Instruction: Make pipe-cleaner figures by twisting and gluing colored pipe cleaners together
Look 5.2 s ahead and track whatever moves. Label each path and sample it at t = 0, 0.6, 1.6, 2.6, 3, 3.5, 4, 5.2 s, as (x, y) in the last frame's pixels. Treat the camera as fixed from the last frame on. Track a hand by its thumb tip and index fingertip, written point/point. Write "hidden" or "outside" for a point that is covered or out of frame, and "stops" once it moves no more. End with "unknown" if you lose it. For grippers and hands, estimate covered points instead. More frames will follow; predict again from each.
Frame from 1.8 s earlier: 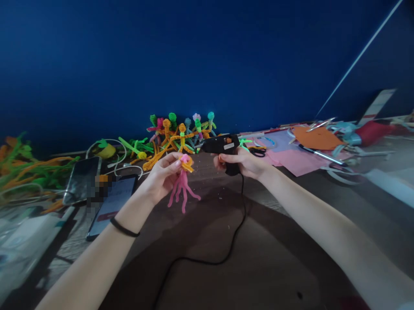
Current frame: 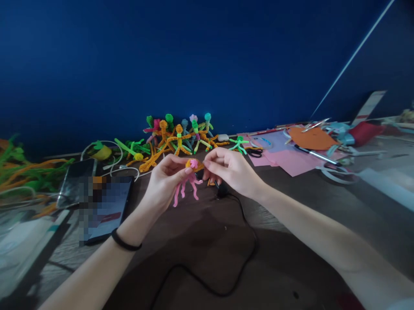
pink pipe-cleaner figure with orange head: (188, 178) (193, 181) (191, 185) (186, 188) (185, 187) (184, 187) (186, 189) (198, 176)
left hand: (194, 169)/(188, 165) (198, 171)/(194, 166) (191, 164)/(195, 160) (192, 165)/(195, 163) (191, 166)/(193, 163) (192, 165)/(193, 161) (191, 164)/(193, 160) (205, 178)/(207, 187)
right hand: (204, 163)/(205, 167) (207, 165)/(207, 168) (206, 170)/(197, 167) (204, 177)/(192, 167) (204, 178)/(192, 167) (205, 179)/(191, 168) (203, 174)/(191, 164) (203, 163)/(204, 159)

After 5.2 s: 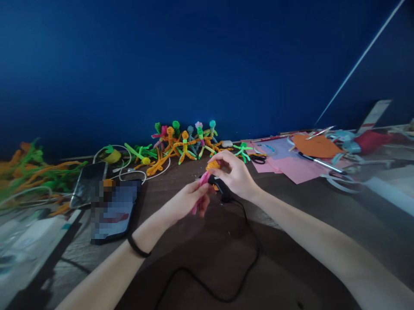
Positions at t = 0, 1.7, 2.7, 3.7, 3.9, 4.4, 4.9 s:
green pipe-cleaner figure: hidden hidden (49, 158) (107, 163) (92, 116) (73, 173) (73, 173)

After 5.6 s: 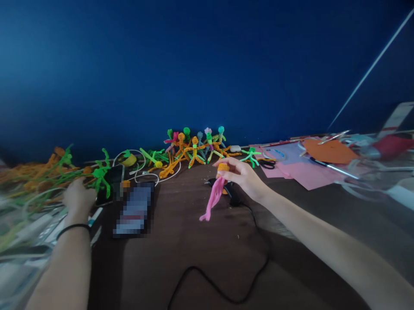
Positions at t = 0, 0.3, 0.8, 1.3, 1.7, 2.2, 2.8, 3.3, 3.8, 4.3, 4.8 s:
pink pipe-cleaner figure with orange head: (217, 189) (218, 187) (218, 187) (217, 187) (217, 188) (218, 189) (218, 189) (219, 187) (225, 187) (223, 193) (247, 179)
green pipe-cleaner figure: (101, 175) (101, 175) (93, 166) (107, 169) stops
long orange pipe cleaner: hidden hidden hidden (61, 173) (68, 144) (134, 173) (137, 172) (184, 149) (184, 151) (222, 158) (223, 160)
short bent orange pipe cleaner: hidden hidden hidden hidden (95, 153) (158, 189) (163, 184) (173, 182) (186, 179) (201, 176) (201, 176)
left hand: (94, 192)/(92, 184) (98, 193)/(99, 190) (81, 184)/(84, 185) (71, 175)/(69, 165) (95, 160)/(96, 155) (124, 172)/(130, 165) (162, 184)/(164, 188) (170, 175)/(176, 175) (164, 173)/(175, 172) (187, 182)/(193, 185) (180, 185)/(187, 188)
right hand: (219, 174)/(215, 167) (220, 173)/(216, 166) (220, 172)/(216, 166) (219, 172)/(215, 166) (220, 173)/(216, 166) (220, 173)/(216, 166) (221, 172)/(216, 166) (221, 172)/(217, 166) (224, 171)/(218, 164) (219, 178)/(209, 170) (231, 148)/(228, 154)

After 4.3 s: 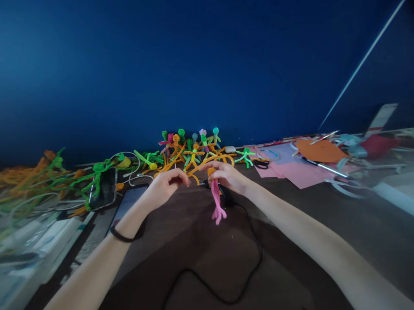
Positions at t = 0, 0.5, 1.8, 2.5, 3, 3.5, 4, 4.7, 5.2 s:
pink pipe-cleaner figure with orange head: (215, 194) (239, 180) (215, 195) (198, 197) (198, 201) (197, 204) (195, 203) (191, 199) (190, 188)
long orange pipe cleaner: (214, 159) (215, 161) (185, 240) (172, 232) (170, 235) (171, 238) (163, 241) (156, 245) (162, 241)
left hand: (179, 183)/(186, 187) (173, 187)/(180, 189) (187, 174)/(191, 174) (189, 182)/(189, 190) (193, 185)/(190, 194) (195, 187)/(192, 196) (198, 188)/(198, 192) (203, 196)/(208, 200) (206, 188)/(212, 191)
right hand: (212, 179)/(202, 171) (223, 149)/(220, 155) (212, 172)/(201, 166) (207, 186)/(201, 182) (207, 190)/(201, 183) (209, 198)/(202, 188) (211, 200)/(207, 189) (206, 189)/(207, 182) (207, 181)/(211, 174)

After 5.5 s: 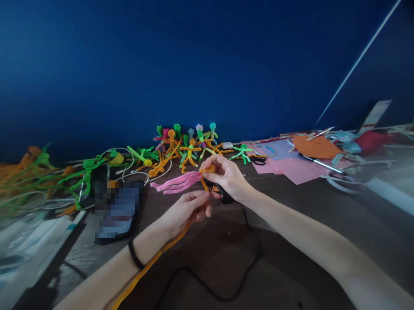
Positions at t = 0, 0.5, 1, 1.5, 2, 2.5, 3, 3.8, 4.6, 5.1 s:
pink pipe-cleaner figure with orange head: (186, 180) (193, 182) (190, 198) (186, 202) (185, 181) (192, 177) (193, 189) (191, 194) (197, 185) (194, 202)
long orange pipe cleaner: (167, 246) (154, 244) (187, 180) (199, 188) (201, 184) (157, 218) (194, 185) (205, 183) (202, 191) (197, 186)
left hand: (211, 193)/(220, 198) (206, 189)/(210, 196) (188, 183)/(187, 190) (195, 186)/(191, 196) (202, 189)/(208, 201) (206, 193)/(205, 208) (187, 186)/(191, 191) unknown
right hand: (202, 175)/(207, 169) (204, 180)/(203, 176) (203, 192)/(202, 185) (205, 195)/(206, 183) (205, 179)/(210, 169) (206, 175)/(207, 169) (207, 182)/(205, 180) (209, 186)/(211, 177) (208, 181)/(206, 178) (210, 191)/(211, 184)

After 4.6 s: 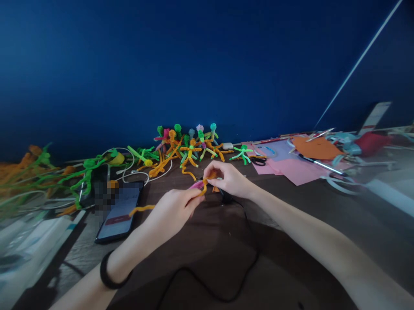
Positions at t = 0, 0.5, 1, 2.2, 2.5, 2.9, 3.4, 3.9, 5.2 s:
pink pipe-cleaner figure with orange head: (197, 185) (195, 201) (193, 188) (192, 198) (193, 203) (191, 191) (189, 190) (192, 191) (199, 184)
long orange pipe cleaner: (202, 191) (198, 186) (206, 178) (198, 185) (199, 189) (203, 181) (204, 184) (202, 188) (200, 193)
left hand: (203, 197)/(199, 212) (187, 183)/(189, 191) (198, 199)/(201, 202) (188, 184)/(185, 195) (190, 184)/(188, 194) (197, 195)/(199, 201) (194, 187)/(200, 188) (194, 187)/(199, 190) (206, 196)/(203, 211)
right hand: (209, 181)/(206, 178) (211, 191)/(212, 183) (210, 178)/(215, 169) (211, 184)/(210, 180) (210, 190)/(213, 182) (210, 180)/(213, 172) (210, 180)/(206, 177) (208, 193)/(207, 187) (206, 184)/(203, 184)

